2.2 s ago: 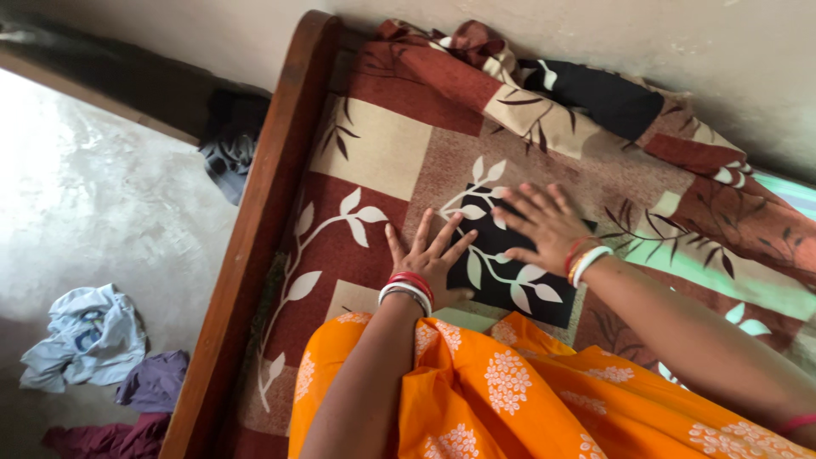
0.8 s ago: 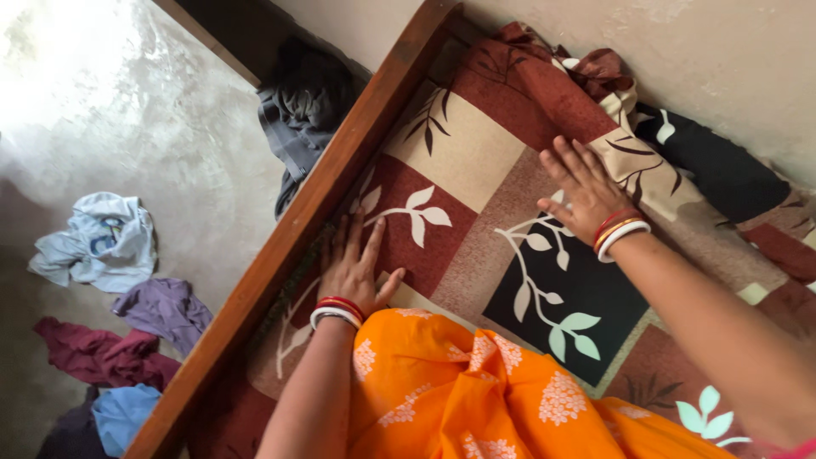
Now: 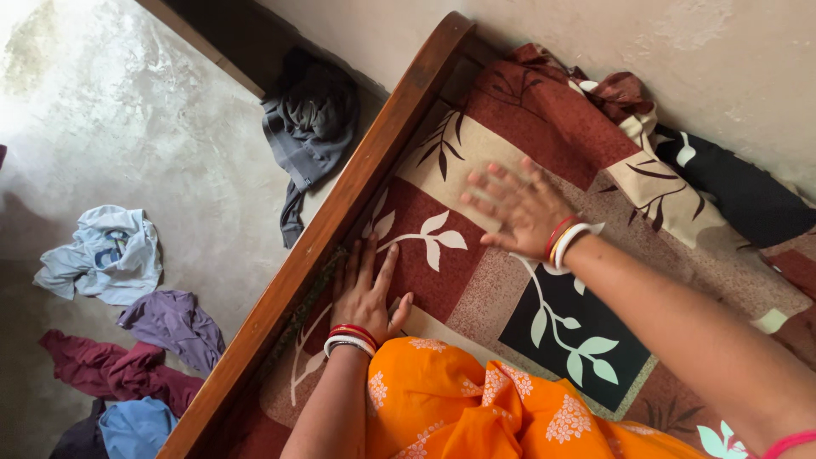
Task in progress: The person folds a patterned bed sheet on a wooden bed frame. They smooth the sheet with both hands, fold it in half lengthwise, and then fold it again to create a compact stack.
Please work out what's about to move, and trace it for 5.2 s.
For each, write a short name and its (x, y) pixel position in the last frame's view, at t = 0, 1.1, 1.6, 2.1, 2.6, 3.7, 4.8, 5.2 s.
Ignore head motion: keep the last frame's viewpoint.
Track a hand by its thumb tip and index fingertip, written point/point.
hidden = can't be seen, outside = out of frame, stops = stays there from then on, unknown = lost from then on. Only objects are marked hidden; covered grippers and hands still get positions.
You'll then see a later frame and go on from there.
left hand: (410, 295)/(393, 243) (408, 295)/(394, 245) (408, 295)/(394, 245) (408, 296)/(395, 246) (408, 296)/(394, 246) (407, 294)/(400, 246) (393, 287)/(389, 237) (456, 271)/(450, 236)
right hand: (484, 241)/(465, 192) (490, 346)/(462, 321) (495, 348)/(474, 308) (537, 267)/(531, 215) (528, 365)/(516, 322) (620, 457)/(624, 412) outside (711, 436)/(740, 402)

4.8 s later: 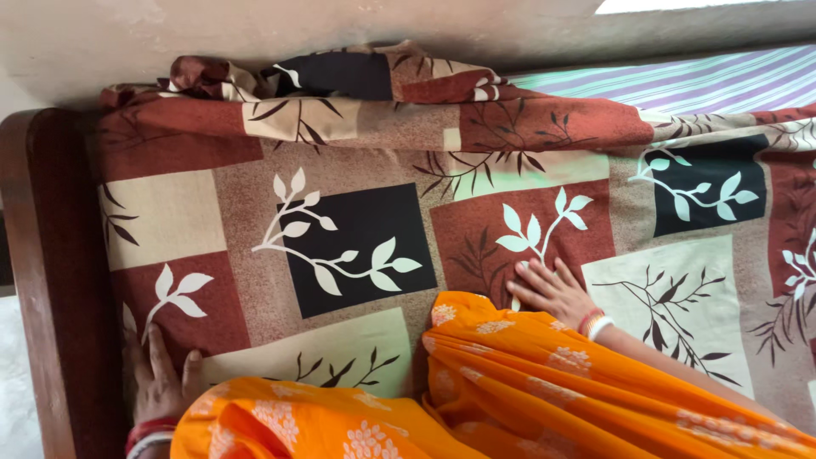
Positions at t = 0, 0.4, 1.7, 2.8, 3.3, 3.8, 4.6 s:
left hand: (200, 357)/(152, 325) (223, 302)/(203, 278) (364, 307)/(364, 260) (358, 280)/(357, 252) (369, 247)/(369, 232) (441, 155)/(441, 87) (405, 112)/(398, 75)
right hand: (527, 316)/(512, 282) (511, 243)/(507, 205) (530, 193)/(567, 158) (572, 94)/(583, 79) (556, 201)/(560, 197) (610, 174)/(607, 162) (640, 48)/(636, 40)

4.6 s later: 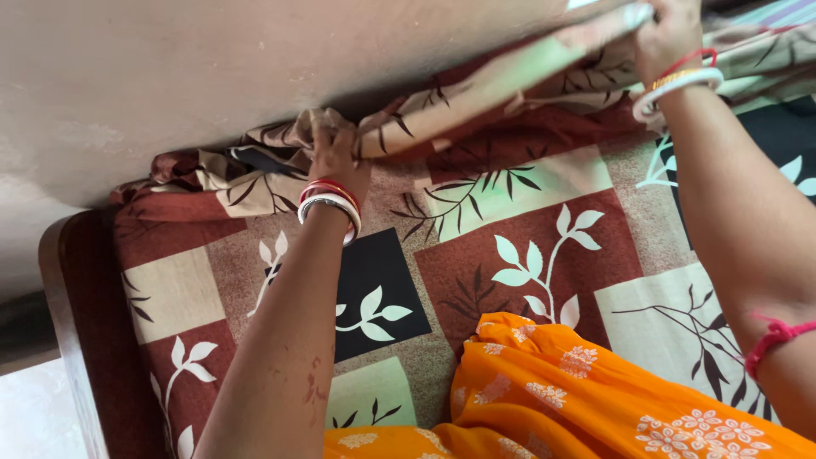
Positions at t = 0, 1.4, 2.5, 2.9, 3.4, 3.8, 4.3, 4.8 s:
left hand: (367, 162)/(354, 126) (441, 369)/(462, 327) (379, 368)/(389, 324) (328, 289)/(320, 246) (263, 228)/(240, 191) (243, 208)/(223, 176) (209, 167)/(203, 159) (191, 166)/(173, 165)
right hand: (645, 26)/(640, 17) (479, 326)/(452, 302) (424, 339)/(398, 309) (400, 245)/(372, 216) (370, 163)/(391, 141) (363, 142)/(392, 137) (350, 133)/(380, 137) (356, 128)/(391, 136)

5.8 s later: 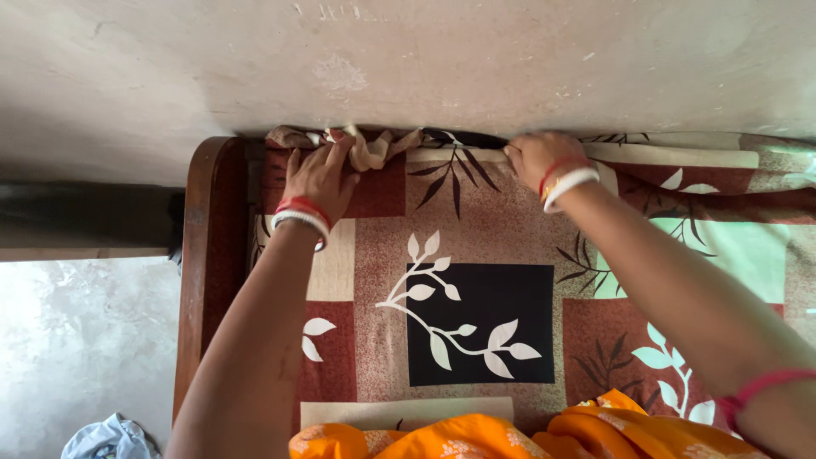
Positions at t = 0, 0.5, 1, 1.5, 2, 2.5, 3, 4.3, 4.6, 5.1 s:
left hand: (354, 178)/(351, 139) (364, 169)/(357, 139) (359, 161)/(356, 139) (338, 147)/(318, 144) (324, 149)/(309, 149) (332, 146)/(320, 151) (322, 147)/(314, 155) (346, 197)/(324, 152) (334, 184)/(300, 145) (362, 190)/(345, 150)
right hand: (498, 145)/(510, 158) (428, 161)/(433, 145) (436, 178)/(436, 152) (474, 169)/(471, 166) (474, 168)/(448, 153) (466, 159)/(469, 160) (432, 151)/(434, 148) (402, 237)/(378, 197) (415, 183)/(412, 148) (472, 242)/(447, 221)

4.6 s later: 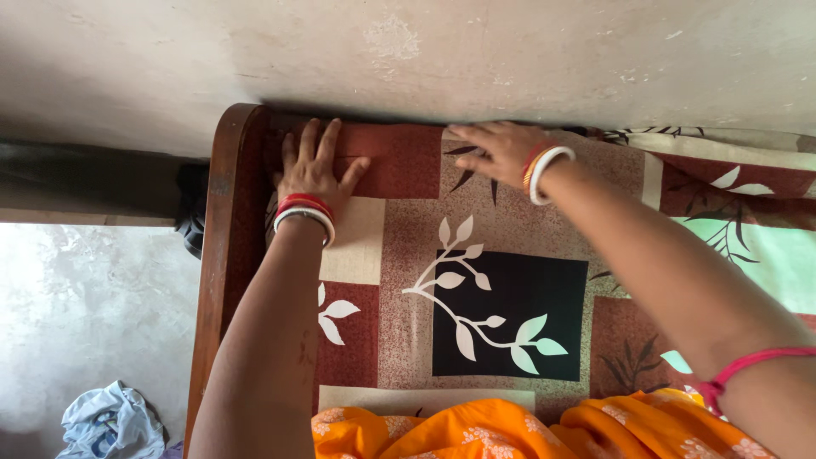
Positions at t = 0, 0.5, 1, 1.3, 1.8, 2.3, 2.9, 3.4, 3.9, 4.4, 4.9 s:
brown leaf-patterned bed sheet: (576, 291) (581, 293) (593, 288) (598, 292) (597, 294) (589, 292) (613, 291) (604, 291) (602, 292) (597, 293) (591, 292)
left hand: (370, 161)/(335, 118) (397, 170)/(381, 126) (490, 217)/(482, 166) (539, 221)/(516, 152) (542, 227)/(516, 138) (539, 228)/(518, 137) (593, 178)/(567, 122) (601, 168)/(569, 144) (619, 203)/(562, 158) (621, 181)/(551, 169) (568, 145)/(536, 136)
right hand: (455, 166)/(451, 129) (510, 232)/(487, 209) (571, 270)/(555, 227) (611, 211)/(613, 162) (749, 183)/(768, 147) (782, 150)/(795, 158) (697, 165)/(695, 147) (663, 174)/(665, 154) (673, 168)/(666, 163) (666, 165)/(686, 184) (682, 163)/(706, 163)

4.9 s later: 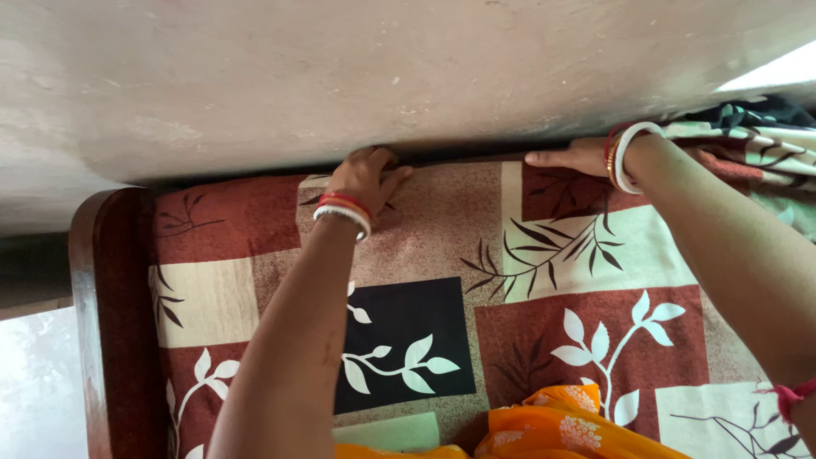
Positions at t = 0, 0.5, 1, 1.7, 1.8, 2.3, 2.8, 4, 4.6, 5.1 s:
left hand: (411, 169)/(389, 163) (351, 210)/(331, 171) (227, 189)/(211, 181) (336, 348)/(358, 338) (393, 410)/(409, 358) (373, 288)/(379, 234) (341, 203)/(314, 168) (481, 313)/(479, 267) (423, 309)/(416, 265) (576, 403)/(594, 359)
right hand: (531, 161)/(571, 150) (553, 162)/(576, 165) (577, 153)/(606, 162) (480, 317)/(472, 280) (438, 408)/(407, 373) (427, 294)/(398, 257) (417, 218)/(408, 172) (558, 406)/(535, 372) (576, 250)/(563, 211) (612, 338)/(596, 300)

